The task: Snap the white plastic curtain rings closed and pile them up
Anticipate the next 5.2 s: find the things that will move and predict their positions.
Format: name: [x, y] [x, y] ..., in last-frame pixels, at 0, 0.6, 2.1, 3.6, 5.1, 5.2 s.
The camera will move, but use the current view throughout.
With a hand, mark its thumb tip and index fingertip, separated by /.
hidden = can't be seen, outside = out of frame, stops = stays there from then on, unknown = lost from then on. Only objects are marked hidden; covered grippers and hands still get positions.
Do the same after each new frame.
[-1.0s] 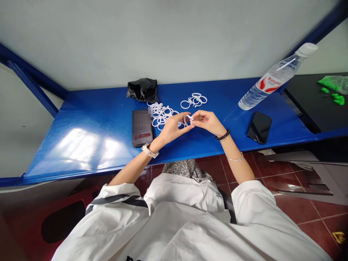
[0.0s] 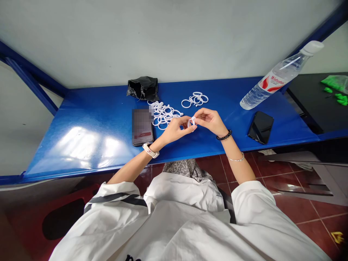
white plastic curtain ring: [186, 104] [186, 104] [186, 104] [183, 104] [186, 119] [186, 119]
left hand: [199, 126]/[193, 128] [197, 119]/[193, 121] [194, 119]/[193, 116] [176, 103]/[179, 104] [197, 125]/[188, 119] [197, 126]/[188, 119]
right hand: [193, 121]/[194, 119] [191, 116]/[192, 115] [184, 112]/[192, 113] [188, 108]/[186, 111] [183, 116]/[186, 116] [183, 116]/[186, 116]

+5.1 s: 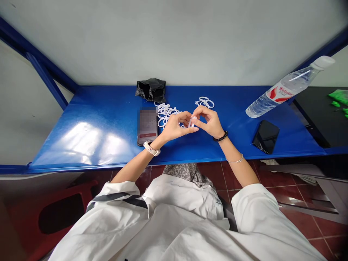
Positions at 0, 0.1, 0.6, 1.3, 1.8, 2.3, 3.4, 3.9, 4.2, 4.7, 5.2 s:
white plastic curtain ring: hidden hidden hidden [213, 104] [208, 114] [193, 114] [192, 121] [192, 122] [192, 123] [192, 123] hidden
left hand: [203, 130]/[194, 123] [203, 130]/[194, 123] [203, 130]/[193, 125] [181, 120]/[178, 113] [185, 115]/[185, 110] [195, 115]/[194, 113] [201, 126]/[193, 127] [201, 127]/[191, 127] [200, 127]/[193, 127] [201, 126]/[194, 127] [179, 116]/[185, 107]
right hand: [190, 120]/[193, 120] [191, 120]/[193, 120] [192, 122]/[193, 122] [210, 103]/[207, 101] [209, 115]/[207, 116] [195, 121]/[196, 121] [191, 118]/[192, 118] [191, 118]/[193, 120] [191, 119]/[193, 121] [191, 118]/[192, 120] [199, 112]/[196, 105]

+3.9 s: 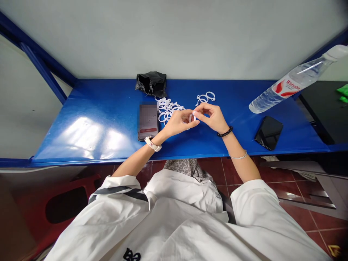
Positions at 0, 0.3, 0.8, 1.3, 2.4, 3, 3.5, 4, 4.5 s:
white plastic curtain ring: [201, 102] [201, 102] [201, 102] [202, 103] [192, 110] [194, 113] [193, 120] [194, 122] hidden
left hand: [202, 122]/[192, 123] [202, 122]/[194, 122] [203, 121]/[195, 122] [180, 110]/[186, 101] [197, 112]/[198, 104] [201, 121]/[200, 112] [200, 126]/[196, 122] [199, 125]/[190, 126] [183, 106]/[180, 95]
right hand: [192, 113]/[194, 115] [193, 114]/[194, 116] [193, 113]/[194, 115] [201, 107]/[198, 100] [197, 111]/[189, 105] [194, 113]/[186, 110] [191, 117]/[195, 118] [191, 117]/[196, 120] [199, 109]/[200, 97]

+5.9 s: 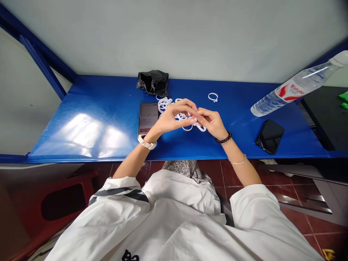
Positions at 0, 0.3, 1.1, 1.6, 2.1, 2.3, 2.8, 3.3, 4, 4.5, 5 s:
white plastic curtain ring: [200, 126] [200, 124] [197, 120] [200, 113] stops
white plastic curtain ring: [213, 96] [213, 96] [213, 96] [213, 96] [212, 96] [208, 103] [186, 117] [186, 116] [186, 118] stops
left hand: [199, 121]/[198, 119] [202, 126]/[189, 124] [201, 120]/[187, 123] [185, 108]/[178, 114] [183, 107]/[179, 113] [182, 106]/[179, 112] [198, 122]/[191, 121] [197, 124]/[193, 115] [196, 122]/[190, 115] [198, 124]/[187, 115] [194, 122]/[186, 118]
right hand: [196, 117]/[192, 120] [195, 115]/[192, 120] [192, 122]/[191, 120] [193, 115]/[194, 109] [209, 105]/[209, 98] [209, 105]/[204, 105] [192, 118]/[185, 120] [195, 114]/[194, 113] [192, 121]/[195, 121] stops

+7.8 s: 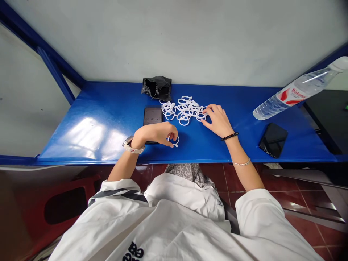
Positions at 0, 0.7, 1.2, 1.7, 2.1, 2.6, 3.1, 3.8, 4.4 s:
white plastic curtain ring: [173, 140] [191, 134] [194, 127] [193, 122] [206, 127] [209, 131] stops
white plastic curtain ring: hidden hidden hidden hidden hidden hidden hidden [170, 113] [186, 118]
left hand: [172, 146]/[173, 143] [193, 136]/[189, 137] [195, 126]/[186, 136] [191, 120]/[191, 125] [182, 125]/[184, 124] [181, 128]/[180, 128] [178, 120]/[177, 123] [175, 111]/[166, 116] [186, 119]/[184, 122]
right hand: [202, 119]/[202, 114] [193, 135]/[192, 136] [196, 126]/[196, 130] [196, 121]/[197, 127] [205, 128]/[208, 134] [207, 129]/[210, 137] [205, 121]/[203, 125] [198, 117]/[194, 114] [189, 119]/[184, 118]

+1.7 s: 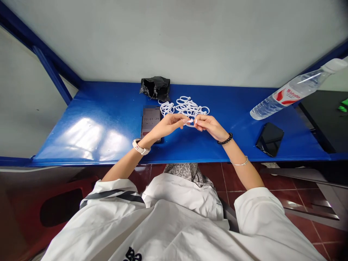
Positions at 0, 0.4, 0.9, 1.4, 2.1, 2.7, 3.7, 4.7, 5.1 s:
white plastic curtain ring: [192, 122] [204, 126] [207, 130] stops
white plastic curtain ring: hidden hidden hidden hidden [169, 113] [184, 118] [189, 120] [202, 128] [203, 128]
left hand: [189, 119]/[189, 125] [181, 124]/[183, 124] [180, 127]/[179, 128] [177, 120]/[176, 123] [174, 111]/[165, 116] [184, 119]/[182, 121] [191, 115]/[184, 125] [176, 111]/[179, 115] [174, 110]/[176, 114]
right hand: [194, 121]/[196, 127] [203, 128]/[207, 134] [205, 129]/[208, 137] [203, 121]/[202, 125] [197, 117]/[192, 114] [188, 119]/[183, 118] [190, 117]/[194, 124] [200, 126]/[204, 133] [207, 114]/[204, 113]

